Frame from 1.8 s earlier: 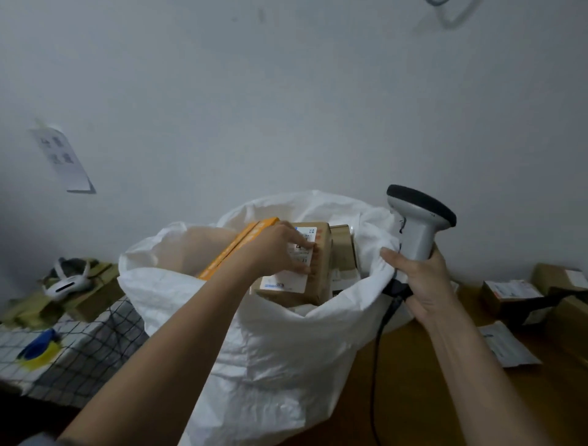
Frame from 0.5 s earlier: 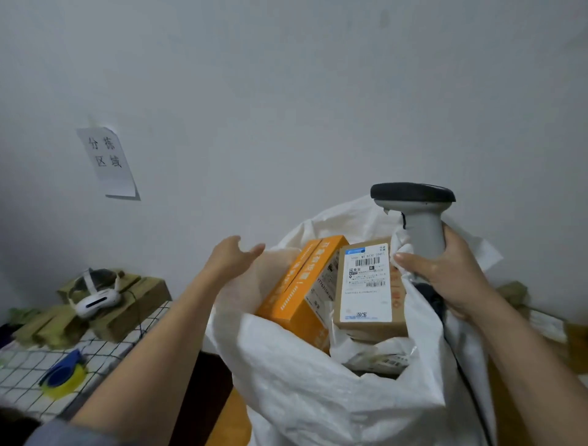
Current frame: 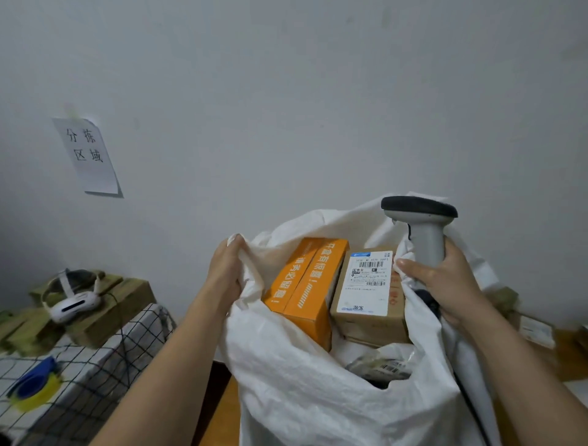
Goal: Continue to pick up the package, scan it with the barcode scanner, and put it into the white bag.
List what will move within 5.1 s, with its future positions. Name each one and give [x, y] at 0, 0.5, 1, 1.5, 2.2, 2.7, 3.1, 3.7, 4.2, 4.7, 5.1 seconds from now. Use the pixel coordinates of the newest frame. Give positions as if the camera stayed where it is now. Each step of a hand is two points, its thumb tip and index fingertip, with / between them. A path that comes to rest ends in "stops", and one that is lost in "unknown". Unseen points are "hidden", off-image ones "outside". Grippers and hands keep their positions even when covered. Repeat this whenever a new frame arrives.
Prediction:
grey handheld barcode scanner: [425, 235] [407, 235] [437, 224] [503, 124] [467, 135] [515, 119] [514, 135] [481, 200] [582, 219] outside outside
large white woven bag: [349, 386] [347, 382] [350, 385] [337, 315] [335, 309] [335, 305] [331, 310] [338, 354] [355, 368] [355, 368] [367, 332]
left hand: [245, 238]/[249, 244] [267, 249]/[267, 252] [267, 242]/[266, 248] [234, 202]/[233, 212] [251, 195]/[250, 204] [245, 196]/[246, 204] [225, 202]/[227, 209] [255, 239]/[235, 220] [350, 234]/[332, 205] outside/[565, 312] [568, 268]/[581, 262]
right hand: [394, 261]/[409, 246] [384, 263]/[398, 241] [407, 241]/[431, 224] [454, 151]/[497, 125] [430, 162]/[463, 140] [465, 141]/[509, 121] [462, 158]/[504, 142] [445, 215]/[475, 207] [533, 232]/[571, 217] outside outside

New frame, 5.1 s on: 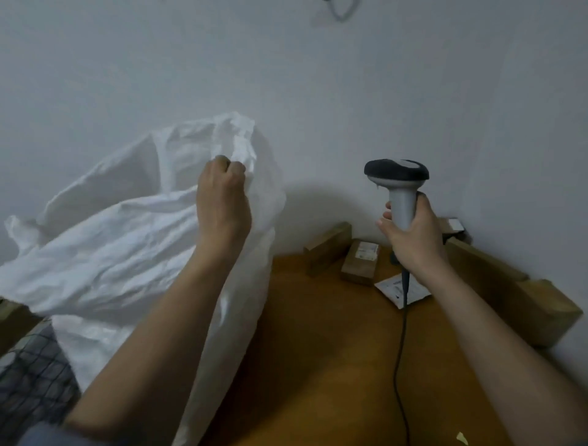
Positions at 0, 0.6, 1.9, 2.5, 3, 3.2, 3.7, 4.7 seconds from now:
grey handheld barcode scanner: [401, 198] [297, 168] [251, 140] [281, 173] [326, 178] [354, 171] [425, 201] [408, 239]
large white woven bag: [152, 276] [142, 285] [190, 289] [186, 299] [192, 294] stops
flat cardboard box with yellow tape and blue-marked label: [328, 246] [328, 246] [328, 246] [328, 246] [328, 246] [328, 246] [328, 246] [350, 250]
left hand: [224, 194]/[237, 188] [189, 215]/[201, 206] [118, 253]/[129, 238] [208, 271]/[211, 275] [276, 245]/[256, 217] [292, 245]/[280, 217] [356, 265]/[355, 252] [345, 271]/[336, 263]
right hand: [376, 215]/[394, 201] [277, 187]/[291, 169] [228, 167]/[249, 143] [266, 191]/[283, 175] [308, 186]/[319, 181] [337, 181]/[348, 172] [408, 208]/[417, 203] [394, 245]/[400, 239]

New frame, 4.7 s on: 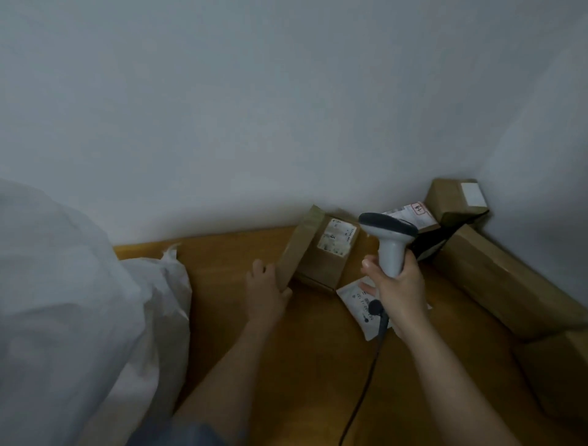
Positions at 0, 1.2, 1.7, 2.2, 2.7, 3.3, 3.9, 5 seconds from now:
grey handheld barcode scanner: [390, 250] [540, 318] [574, 325] [519, 346] [551, 332] outside outside hidden
flat cardboard box with yellow tape and blue-marked label: [300, 246] [409, 344] [385, 340] [362, 310] [394, 401] [328, 390] outside outside
left hand: [288, 287]/[275, 273] outside/[384, 357] [339, 331]/[330, 318] [357, 349]/[344, 327] [339, 405]/[302, 327] [307, 442]/[300, 420] outside outside
right hand: [364, 262]/[378, 248] [466, 335]/[527, 306] [514, 340]/[526, 312] [451, 352]/[474, 329] [462, 355]/[501, 325] outside/[573, 396] outside unknown

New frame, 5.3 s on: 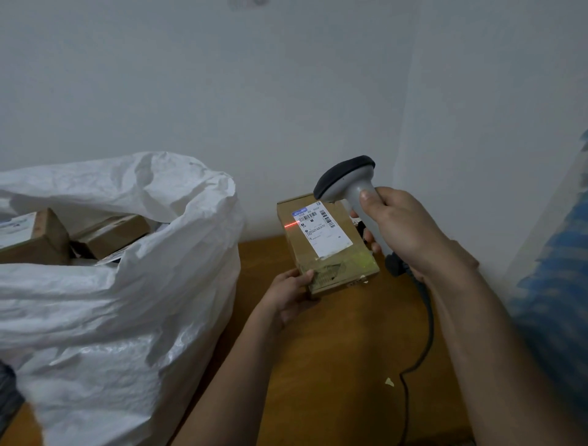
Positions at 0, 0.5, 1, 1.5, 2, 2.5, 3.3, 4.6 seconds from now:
grey handheld barcode scanner: [360, 195] [335, 163] [319, 133] [289, 161] [307, 180] [323, 209] [396, 213] [357, 254]
large white woven bag: [115, 303] [115, 303] [115, 303] [115, 303] [114, 306] [110, 320] stops
flat cardboard box with yellow tape and blue-marked label: [326, 241] [312, 208] [243, 164] [113, 242] stops
slim brown box with white and pale yellow label: [319, 250] [319, 250] [319, 250] [319, 250] [319, 250] [319, 250] [319, 250] [318, 294]
left hand: [314, 275]/[315, 271] [295, 246]/[295, 240] [227, 200]/[229, 202] [172, 192]/[111, 191] [152, 244]/[156, 231] [201, 259]/[209, 216] [330, 264]/[327, 236] [337, 293]/[309, 294]
right hand: [362, 186]/[351, 211] [335, 154]/[326, 178] [326, 119]/[303, 136] [294, 148]/[277, 169] [312, 167]/[296, 186] [328, 194]/[313, 211] [398, 207]/[390, 220] [357, 250]/[352, 258]

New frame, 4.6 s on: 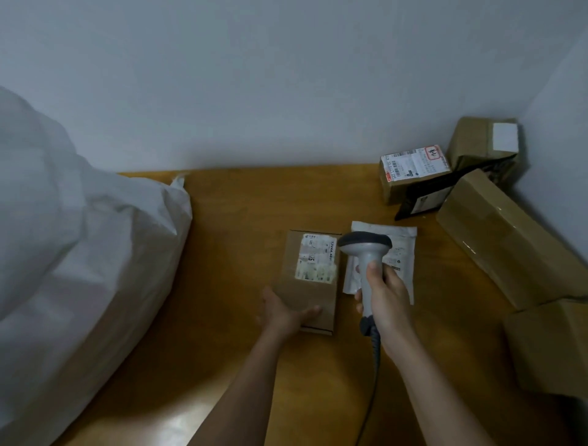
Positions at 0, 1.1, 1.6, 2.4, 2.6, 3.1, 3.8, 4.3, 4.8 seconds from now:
grey handheld barcode scanner: [368, 265] outside outside hidden hidden hidden hidden hidden hidden
slim brown box with white and pale yellow label: [310, 279] [279, 327] [295, 399] [263, 287] [262, 286] [245, 280] outside outside outside
left hand: [321, 307]/[280, 291] outside/[177, 439] outside [222, 415]/[228, 374] [223, 412]/[229, 374] [189, 427]/[207, 380] unknown
right hand: [370, 259]/[356, 271] outside/[425, 424] outside unknown

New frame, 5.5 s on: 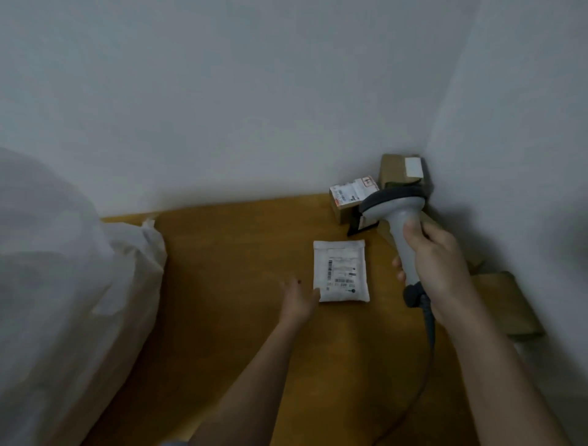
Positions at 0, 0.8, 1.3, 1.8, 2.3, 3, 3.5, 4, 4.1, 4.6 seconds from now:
grey handheld barcode scanner: [401, 225] [406, 233] [326, 292] [298, 330] hidden hidden hidden outside outside [584, 300]
small white plastic mailer: [341, 270] [329, 276] [278, 336] [207, 314] [203, 312] [201, 317] hidden outside outside hidden
left hand: [316, 287]/[296, 277] [305, 270]/[309, 269] [241, 301]/[195, 252] [186, 381]/[190, 359] [181, 373]/[181, 356] [179, 384]/[180, 363] unknown
right hand: [406, 215]/[391, 235] [383, 242]/[394, 242] [301, 319]/[323, 290] [280, 322]/[286, 329] unknown

